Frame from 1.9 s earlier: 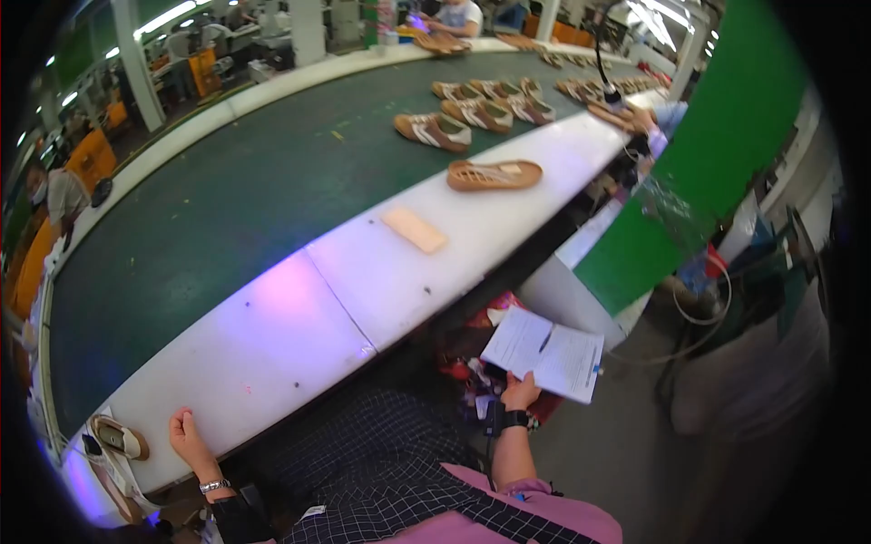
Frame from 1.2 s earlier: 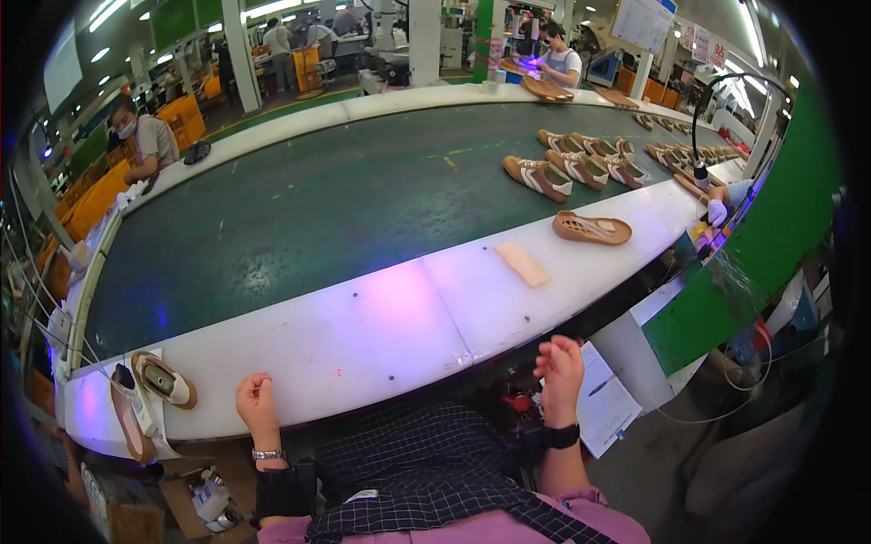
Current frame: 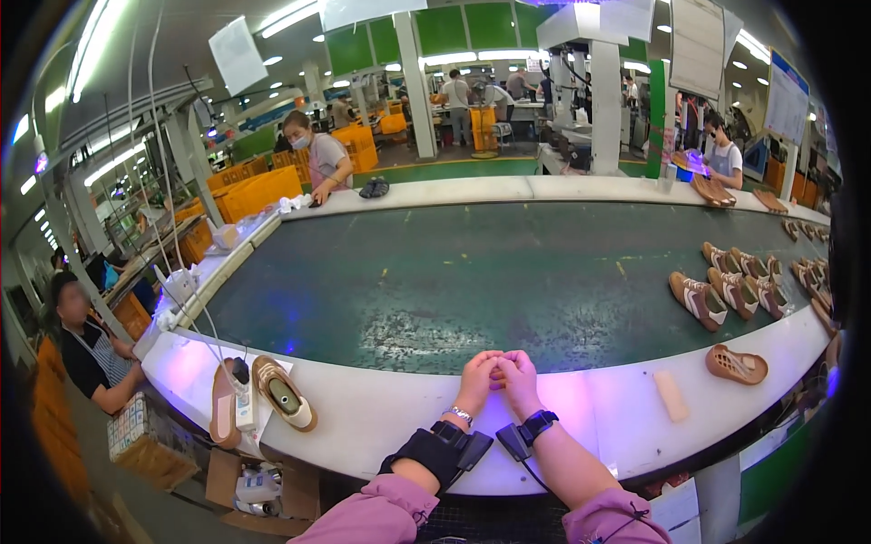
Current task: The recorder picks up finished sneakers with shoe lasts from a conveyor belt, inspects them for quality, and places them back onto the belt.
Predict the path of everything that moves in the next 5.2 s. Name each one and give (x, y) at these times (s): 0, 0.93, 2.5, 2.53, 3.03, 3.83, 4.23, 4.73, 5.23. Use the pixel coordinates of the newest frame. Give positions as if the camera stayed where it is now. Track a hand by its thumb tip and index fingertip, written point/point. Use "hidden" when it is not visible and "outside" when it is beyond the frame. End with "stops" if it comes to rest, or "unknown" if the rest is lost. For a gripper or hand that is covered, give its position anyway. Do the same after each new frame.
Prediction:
brown sneaker with green last: (284, 393) (279, 393) (385, 401) stops
left hand: (495, 360)/(500, 357) (293, 381)/(261, 374) outside outside outside/(415, 543) (407, 507)/(411, 511) (372, 490)/(390, 497) (134, 462)/(177, 422) unknown
right hand: (501, 358)/(502, 359) (505, 364)/(506, 360) (501, 366)/(504, 358) (500, 368)/(503, 358) (485, 414)/(487, 383) (481, 407)/(484, 378) (534, 383)/(535, 365) (563, 398)/(565, 383) (565, 398)/(564, 385)

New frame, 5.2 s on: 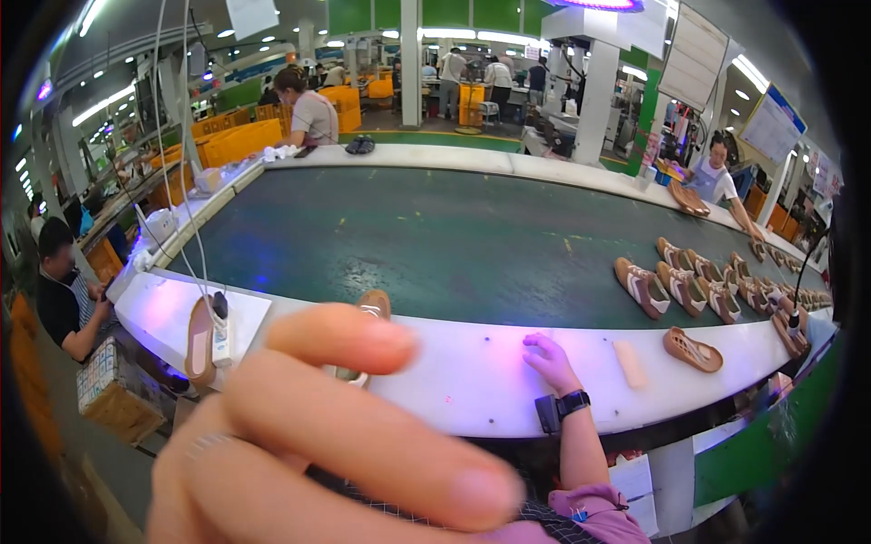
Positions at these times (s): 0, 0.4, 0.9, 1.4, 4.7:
right hand: (527, 357)/(527, 345) (532, 357)/(530, 350) (535, 357)/(533, 351) (540, 365)/(538, 358) (795, 353)/(778, 360)

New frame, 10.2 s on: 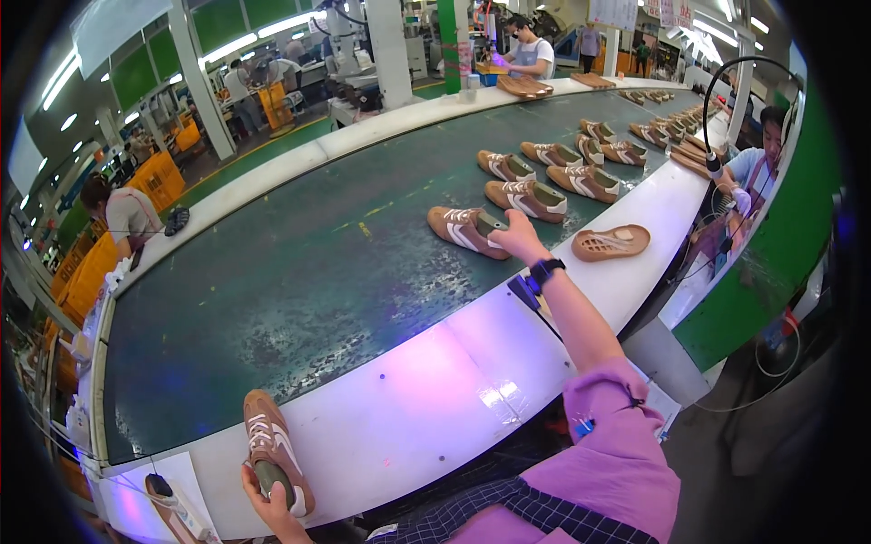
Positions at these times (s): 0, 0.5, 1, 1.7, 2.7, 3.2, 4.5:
brown sneaker with green last: (470, 230) (467, 236) (428, 280) (361, 387) (312, 434) stops
brown sneaker with green last: (527, 200) (527, 200) (527, 200) (527, 200) (527, 200) (527, 200) (495, 233)
left hand: (277, 484)/(245, 466) (279, 486)/(259, 465) (280, 483)/(259, 464) (298, 499)/(263, 461) (282, 498)/(251, 468) (319, 466)/(276, 436) (332, 465)/(291, 435)
right hand: (491, 233)/(505, 215) (484, 248)/(493, 237) (450, 280)/(447, 286) (383, 434)/(378, 379) (402, 431)/(399, 411) (513, 264)/(521, 247) (506, 232)/(507, 235)

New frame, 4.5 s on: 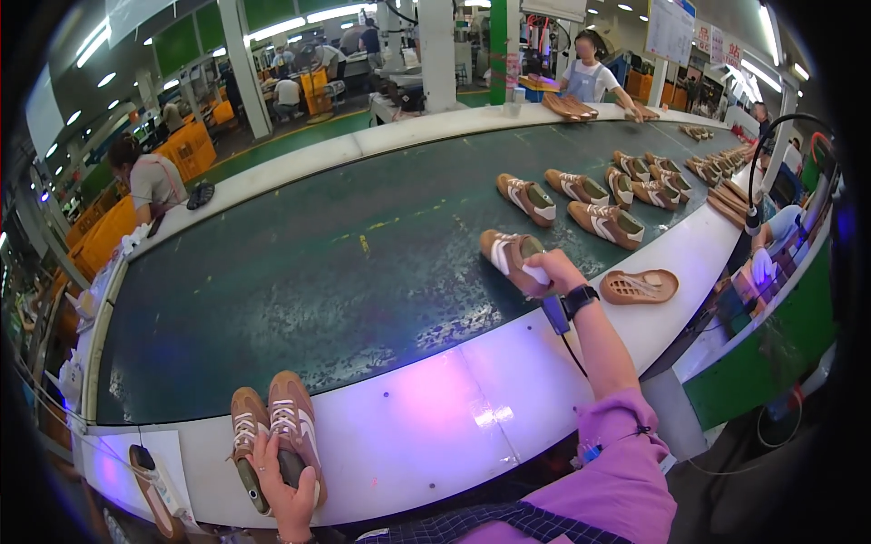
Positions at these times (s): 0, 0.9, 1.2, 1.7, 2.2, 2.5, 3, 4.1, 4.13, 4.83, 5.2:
brown sneaker with green last: (294, 435) (294, 428) (293, 427) (294, 429) (296, 430) (297, 432) (294, 434) (280, 445) (280, 446) (285, 436) (286, 434)
brown sneaker with green last: (516, 261) (337, 424) (340, 427) (340, 427) (340, 427) (341, 428) (341, 434) (325, 444) (325, 444) (325, 444) (332, 445)
right hand: (527, 261)/(527, 265) (348, 488)/(366, 422) (461, 386)/(477, 343) (589, 348)/(592, 324) (370, 439)/(363, 385) (330, 458)/(318, 417) (325, 467)/(319, 420) (469, 284)/(469, 286) (477, 276)/(478, 279) (530, 208)/(546, 200) (523, 209)/(536, 202)

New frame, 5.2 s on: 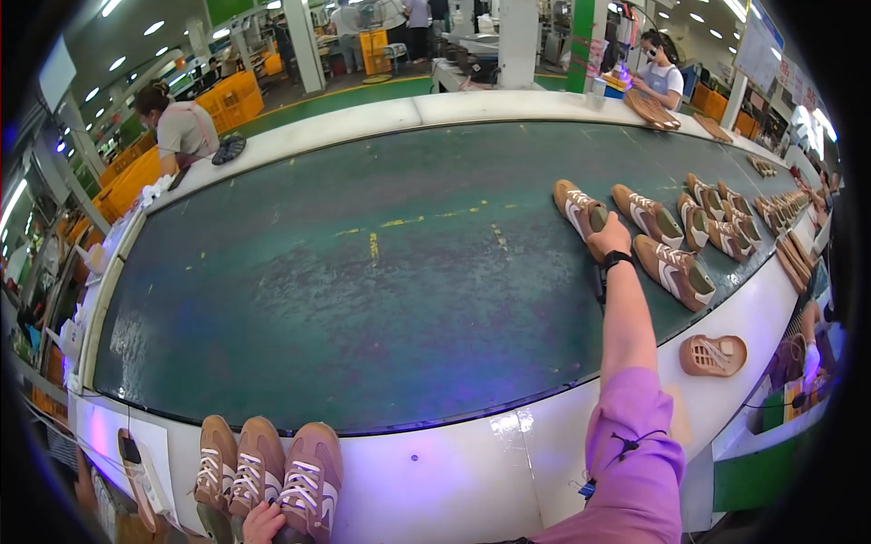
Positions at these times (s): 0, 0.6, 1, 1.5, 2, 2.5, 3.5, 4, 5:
brown sneaker with green last: (257, 475) (258, 485) (258, 493) stops
brown sneaker with green last: (310, 486) (318, 488) (318, 476) (326, 482) (339, 474) (372, 478) (369, 474) (447, 436) (452, 429)
brown sneaker with green last: (582, 216) (568, 288) (506, 459) (465, 497) (464, 500) (456, 514) (447, 513) (554, 469) (558, 450)
left hand: outside/(282, 517) (301, 541)/(281, 522) (314, 542)/(279, 519) outside/(276, 517) (325, 532)/(311, 493) outside/(340, 502) outside/(334, 505) (434, 527)/(422, 469) (441, 516)/(423, 449)
right hand: (592, 229)/(607, 222) (575, 296)/(575, 294) (552, 475)/(555, 439) (487, 524)/(520, 457) (491, 523)/(493, 462) outside/(485, 478) outside/(467, 477) (571, 511)/(566, 442) (565, 504)/(571, 427)

